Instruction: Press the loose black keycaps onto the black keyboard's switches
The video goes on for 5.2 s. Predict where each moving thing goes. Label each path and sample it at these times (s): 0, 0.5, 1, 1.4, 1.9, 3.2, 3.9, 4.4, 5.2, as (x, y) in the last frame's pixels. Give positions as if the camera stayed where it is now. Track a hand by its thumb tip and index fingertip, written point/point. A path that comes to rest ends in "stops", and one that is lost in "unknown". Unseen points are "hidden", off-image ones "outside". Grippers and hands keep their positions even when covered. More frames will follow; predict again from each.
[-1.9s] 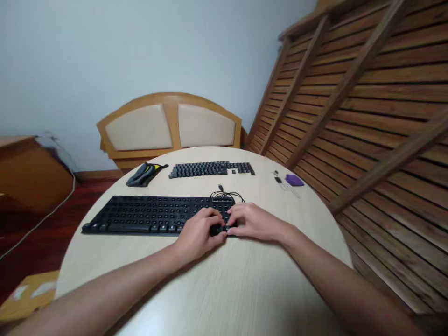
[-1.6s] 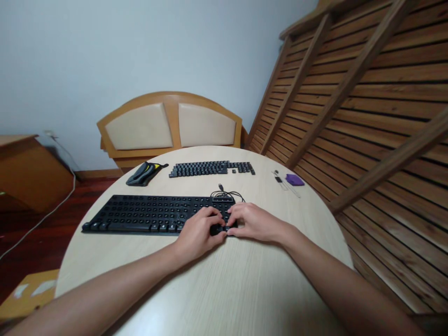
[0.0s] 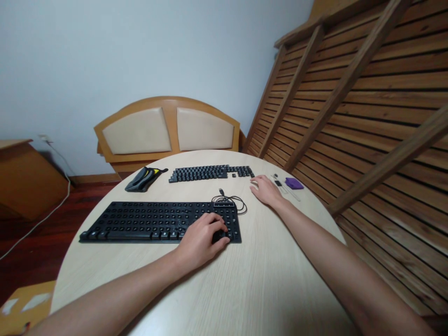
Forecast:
long black keycap: (252, 175) (252, 176) (254, 184) (251, 198) (251, 200) (240, 222) (238, 228) (236, 230) (235, 231)
right hand: (252, 186)/(250, 181) (250, 183)/(251, 177) (254, 190)/(254, 186) (249, 203)/(250, 200) (252, 205)/(245, 194) (243, 229)/(233, 220) (241, 236)/(231, 225) (239, 239)/(233, 227) (236, 238)/(233, 229)

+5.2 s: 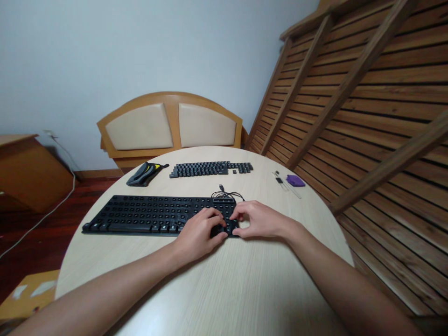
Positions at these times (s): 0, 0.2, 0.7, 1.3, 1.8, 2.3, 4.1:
long black keycap: (234, 226) (234, 226) (235, 226) (235, 227) (235, 226) (237, 227) (244, 226)

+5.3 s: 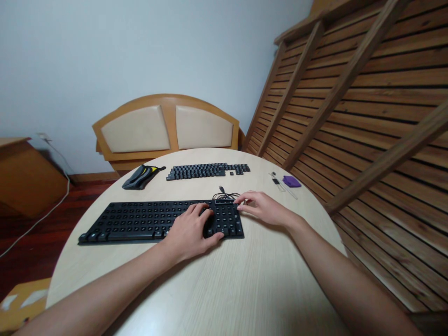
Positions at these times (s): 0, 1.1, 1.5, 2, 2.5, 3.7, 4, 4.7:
black keycap: (236, 206) (230, 217) (231, 219) (230, 220) stops
left hand: (220, 233)/(213, 216) (222, 235)/(223, 219) stops
right hand: (238, 207)/(234, 206) (232, 218)/(228, 217) (231, 221)/(229, 220) (231, 223)/(228, 222) stops

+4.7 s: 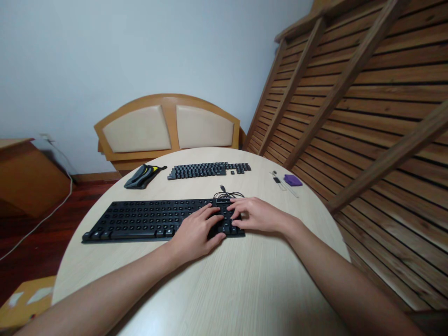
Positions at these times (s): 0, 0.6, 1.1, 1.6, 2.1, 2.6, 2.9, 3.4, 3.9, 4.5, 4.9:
left hand: (223, 235)/(224, 218) (223, 235)/(224, 218) (223, 234)/(224, 218) (223, 235)/(224, 218) (223, 235)/(225, 219) (223, 235)/(224, 218) (223, 235)/(224, 218) (223, 235)/(224, 218) (223, 235)/(224, 218) (227, 231)/(227, 216) (234, 231)/(232, 215)
right hand: (234, 224)/(231, 223) (233, 223)/(232, 225) (235, 223)/(232, 223) (233, 223)/(232, 224) (233, 223)/(232, 224) (234, 223)/(234, 224) (234, 223)/(233, 222) (234, 222)/(233, 220) (234, 222)/(232, 221) (239, 217)/(238, 219) (242, 198)/(242, 199)

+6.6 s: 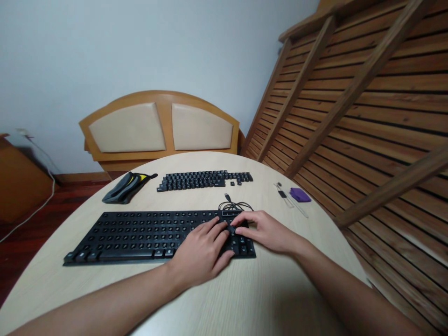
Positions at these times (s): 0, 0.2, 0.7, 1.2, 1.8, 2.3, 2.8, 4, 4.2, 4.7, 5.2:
black keycap: (232, 230) (232, 232) (230, 237) (228, 236) (229, 235) (230, 240) stops
left hand: (231, 252)/(230, 234) (228, 245)/(228, 234) (227, 242)/(229, 237) (223, 239)/(229, 233) (226, 238)/(228, 235) (227, 240)/(228, 239) (225, 242)/(229, 239) (227, 244)/(231, 242) stops
right hand: (236, 231)/(231, 228) (235, 236)/(230, 231) (232, 242)/(232, 238) (239, 227)/(231, 223) (232, 237)/(224, 233) (233, 243)/(227, 242) (233, 243)/(230, 244) (234, 243)/(234, 252) (233, 244)/(232, 249) stops

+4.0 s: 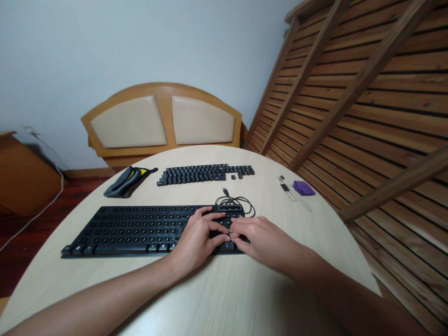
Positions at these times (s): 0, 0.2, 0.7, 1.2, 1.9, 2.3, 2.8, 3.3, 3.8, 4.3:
black keyboard: (160, 230) (160, 230) (160, 230) (160, 230) (161, 230) (181, 228) (189, 228) (189, 228) (189, 228) (175, 230)
black keycap: (241, 177) (241, 177) (241, 177) (241, 177) (241, 177) (241, 177) (241, 177) (240, 175) (248, 179) (243, 199)
left hand: (227, 237)/(231, 234) (228, 237)/(231, 235) (228, 238)/(230, 236) (227, 238)/(229, 236) (226, 238)/(230, 234) (232, 252)/(227, 219) (235, 252)/(230, 219) (234, 251)/(230, 219) (234, 251)/(230, 219) (226, 249)/(217, 224)
right hand: (234, 236)/(234, 245) (233, 236)/(232, 241) (234, 237)/(233, 241) (236, 237)/(233, 241) (236, 237)/(237, 243) (258, 230)/(256, 236) (254, 194)/(254, 198) (245, 178)/(241, 172) (249, 182)/(247, 179) (246, 203)/(241, 200)

